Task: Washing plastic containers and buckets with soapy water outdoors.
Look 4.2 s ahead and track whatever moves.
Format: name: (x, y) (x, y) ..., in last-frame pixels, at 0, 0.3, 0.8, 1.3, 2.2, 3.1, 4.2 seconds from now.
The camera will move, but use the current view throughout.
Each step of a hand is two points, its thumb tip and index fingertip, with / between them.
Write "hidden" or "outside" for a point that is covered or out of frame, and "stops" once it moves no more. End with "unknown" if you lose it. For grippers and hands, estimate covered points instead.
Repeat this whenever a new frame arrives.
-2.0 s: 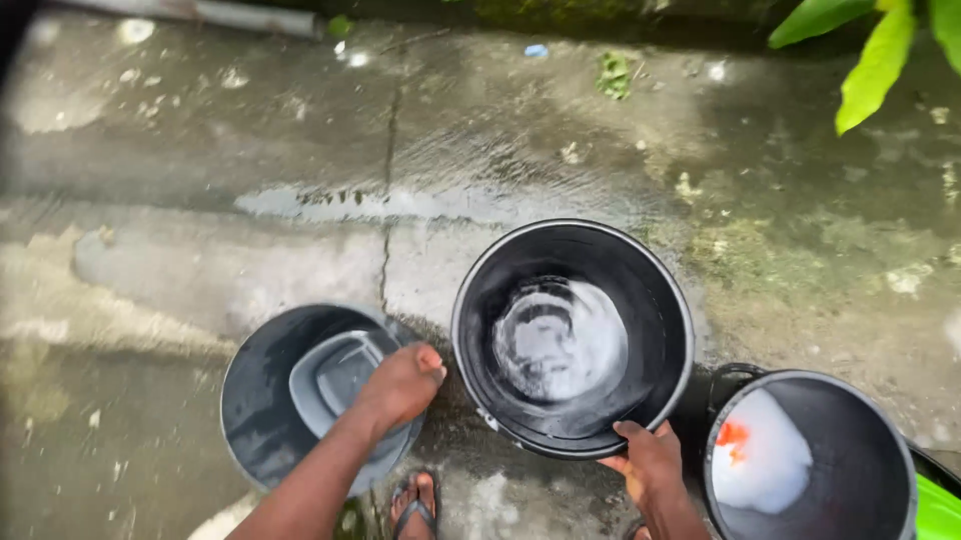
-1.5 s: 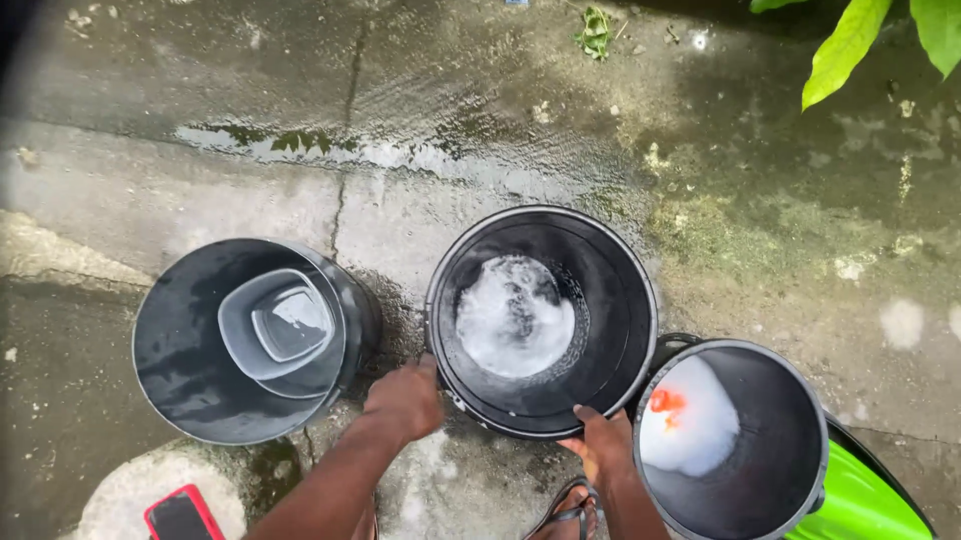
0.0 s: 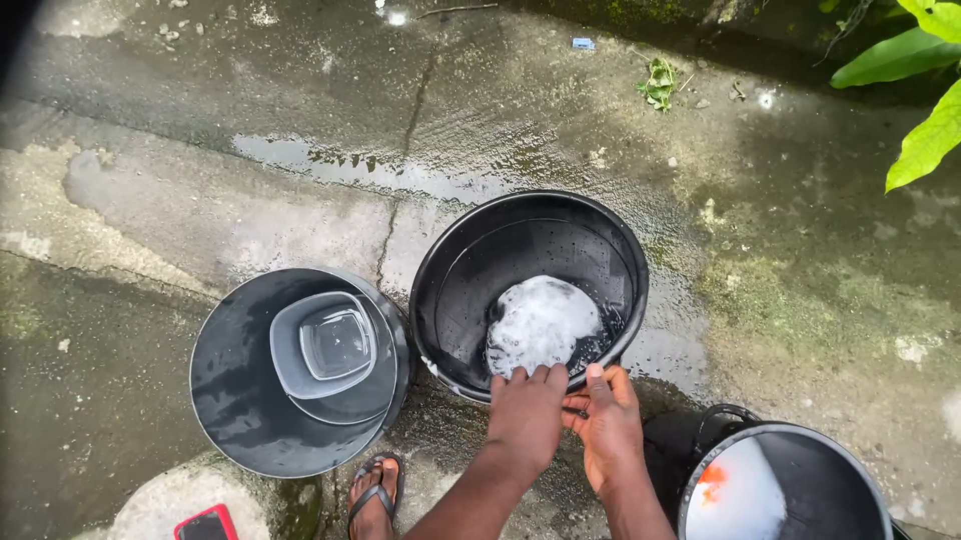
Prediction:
black plastic bucket: (530, 303) (553, 312) (548, 292) (535, 266) (557, 341) (602, 268) (635, 280)
left hand: (549, 410)/(558, 383) (572, 429)/(572, 394) (552, 337)/(531, 339) (442, 220)/(447, 232) (496, 355)/(455, 327) (576, 332)/(580, 320) (592, 332)/(596, 316)
right hand: (593, 366)/(587, 382) (629, 371)/(619, 387) (636, 399)/(626, 397) unknown

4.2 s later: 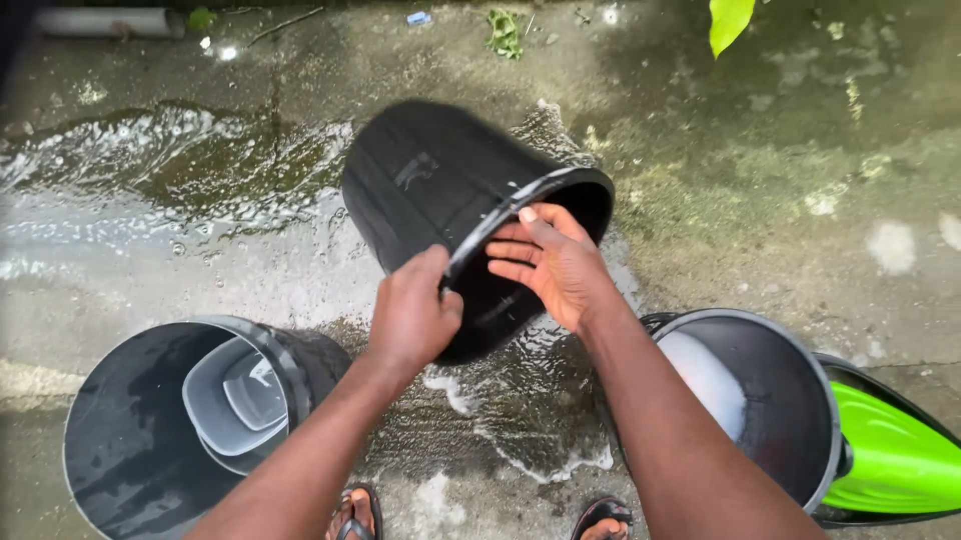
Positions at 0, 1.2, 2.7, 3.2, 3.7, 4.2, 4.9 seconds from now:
black plastic bucket: (473, 225) (494, 259) (484, 322) (484, 321) (481, 321) (481, 322) (484, 334)
orange scrubbing cloth: hidden hidden (703, 399) (505, 380) (517, 365) (528, 358) (465, 394)
left hand: (450, 291)/(445, 274) (411, 257)/(400, 245) (395, 310)/(385, 292) (418, 294)/(409, 282) (401, 295)/(397, 280) (397, 283)/(398, 264) (408, 298)/(403, 285)
right hand: (526, 217)/(519, 217) (634, 415)/(656, 401) (712, 381)/(695, 363) (472, 384)/(474, 369) (496, 389)/(502, 368) (509, 385)/(496, 365) (464, 357)/(466, 364)

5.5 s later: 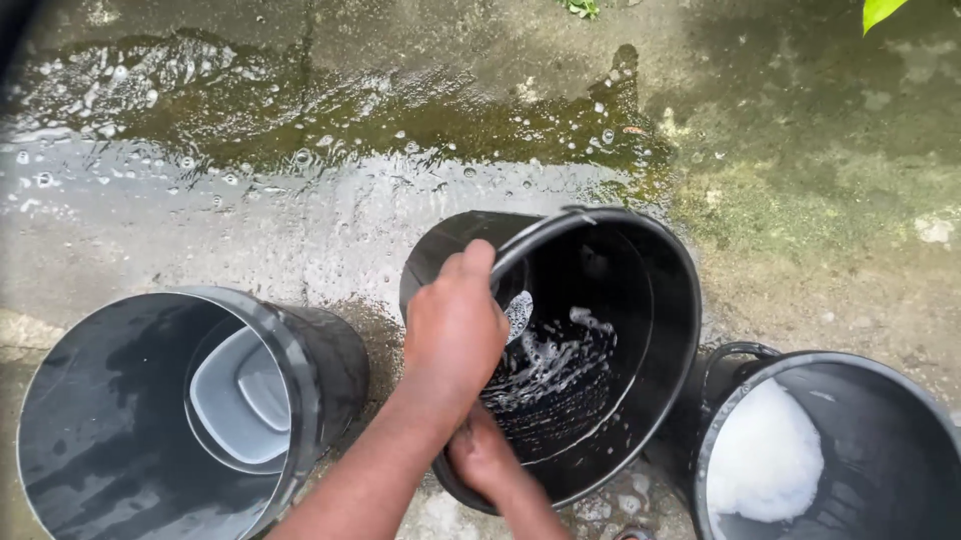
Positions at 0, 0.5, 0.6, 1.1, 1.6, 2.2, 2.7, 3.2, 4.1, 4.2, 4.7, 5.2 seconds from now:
black plastic bucket: (553, 353) (543, 340) (540, 336) (534, 332) (530, 333) (552, 364) (531, 332) (532, 348) (533, 373) (535, 381) (541, 386) (524, 406)
orange scrubbing cloth: (463, 388) (440, 373) (441, 376) (445, 394) (413, 399) (454, 280) (477, 216) (433, 364) (491, 355) (508, 347) hidden hidden
left hand: (470, 288)/(471, 268) (440, 264)/(439, 246) (429, 269)/(428, 249) (413, 272)/(409, 258) (407, 278)/(404, 259) (428, 423)/(421, 367) (394, 334)/(387, 270) (394, 325)/(386, 272) (404, 327)/(399, 307) (410, 329)/(405, 307) (426, 357)/(419, 316) (406, 360)/(401, 329)
right hand: (467, 422)/(455, 406) (454, 396)/(444, 380) (423, 395)/(413, 377) (471, 420)/(447, 393) (429, 408)/(419, 394) (538, 331)/(536, 318) (475, 248)/(479, 244) (417, 331)/(420, 336) (502, 365)/(496, 345) (507, 343)/(502, 325) (430, 321)/(423, 316) (407, 363)/(399, 346)

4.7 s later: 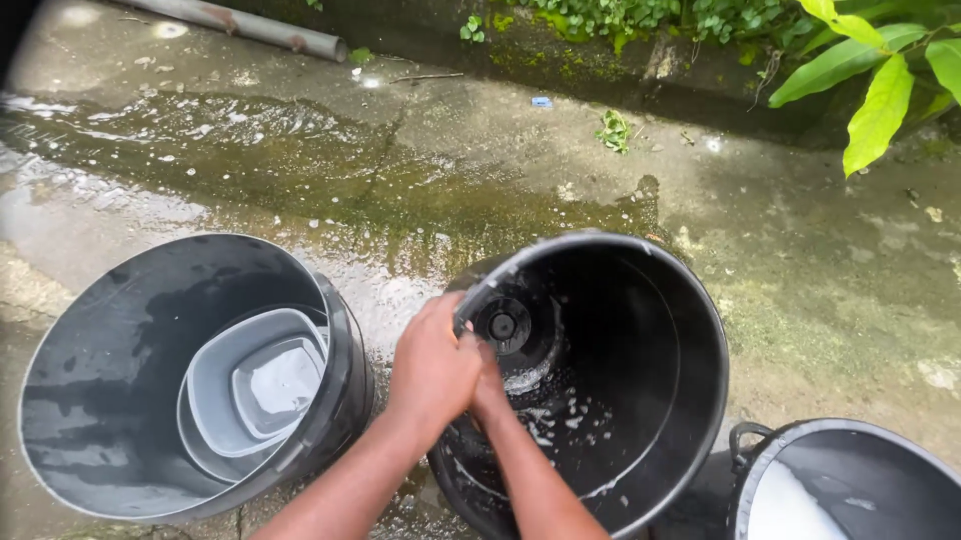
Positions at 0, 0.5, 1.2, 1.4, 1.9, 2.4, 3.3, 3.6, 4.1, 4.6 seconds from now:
black plastic bucket: (575, 387) (555, 404) (552, 400) (566, 378) (540, 387) (574, 392) (547, 360) (561, 350) (541, 380) (542, 443)
orange scrubbing cloth: hidden hidden (479, 490) (461, 459) (471, 500) (499, 505) (529, 505) (523, 485) (505, 524) (594, 536)
left hand: (467, 336)/(467, 300) (449, 331)/(449, 306) (438, 342)/(452, 304) (442, 397)/(437, 377) (415, 397)/(395, 368) (449, 404)/(433, 366) (437, 421)/(413, 385) (445, 389)/(417, 363) (430, 448)/(406, 405) (400, 434)/(388, 388)
right hand: (453, 349)/(443, 349) (427, 374)/(419, 363) (442, 523)/(458, 473) (447, 502)/(453, 459) outside/(476, 502) outside/(492, 498) (556, 529)/(522, 482) (533, 523)/(510, 479) outside/(495, 521) (589, 480)/(575, 502)

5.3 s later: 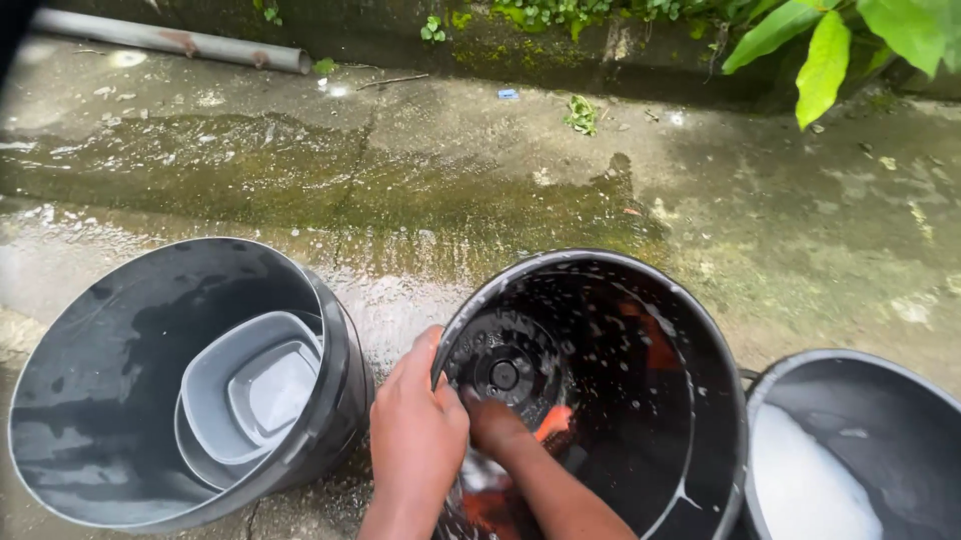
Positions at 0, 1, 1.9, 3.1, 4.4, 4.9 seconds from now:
black plastic bucket: (586, 405) (591, 392) (577, 416) (556, 402) (546, 428) (558, 432)
orange scrubbing cloth: (553, 423) (542, 384) (555, 395) (537, 371) hidden (498, 494)
left hand: (438, 382)/(431, 325) (446, 371)/(442, 312) (430, 369)/(424, 313) (448, 361)/(461, 312) (436, 358)/(443, 309) (455, 349)/(476, 302)
right hand: (472, 408)/(473, 387) (548, 394)/(546, 375) (535, 429)/(537, 407) (517, 391)/(514, 347) (437, 453)/(429, 441) (487, 495)/(483, 501)

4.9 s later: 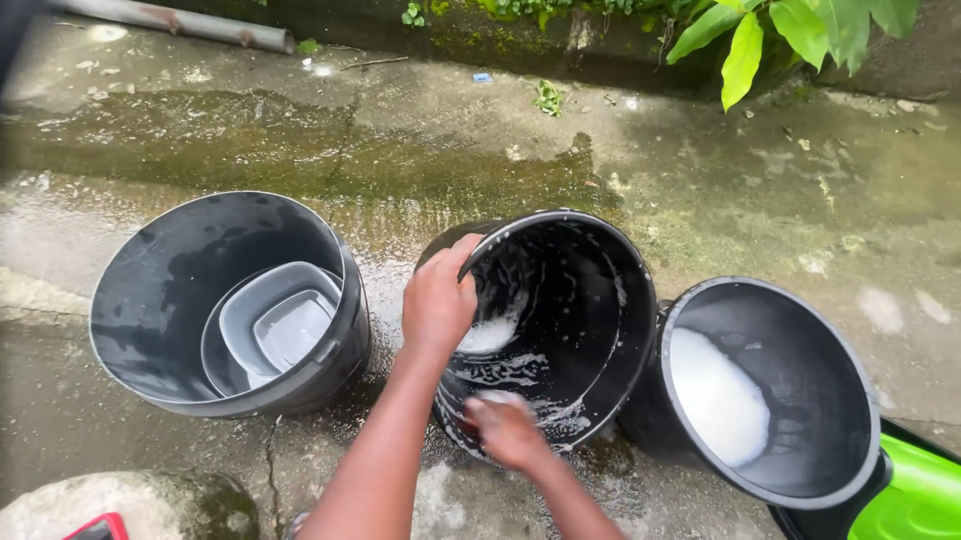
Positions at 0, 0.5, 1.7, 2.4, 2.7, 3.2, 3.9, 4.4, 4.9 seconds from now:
black plastic bucket: (538, 333) (546, 293) (532, 312) (549, 308) (549, 305) (550, 298) (537, 323) (545, 330) (536, 301)
orange scrubbing cloth: (488, 405) (464, 376) (517, 320) (512, 283) (510, 267) (511, 304) hidden hidden (477, 402)
left hand: (460, 275)/(475, 239) (449, 294)/(427, 269) (427, 284)/(422, 269) (451, 294)/(447, 278) (451, 295)/(447, 277) (452, 290)/(448, 274) (427, 290)/(421, 279) (441, 290)/(433, 275) (435, 294)/(412, 275)
right hand: (480, 403)/(476, 413) (464, 397)/(460, 365) (502, 347)/(496, 317) (448, 315)/(449, 313) (500, 267)/(503, 270) (503, 299)/(502, 294) (456, 369)/(455, 350) (450, 387)/(448, 387) (475, 431)/(469, 396)

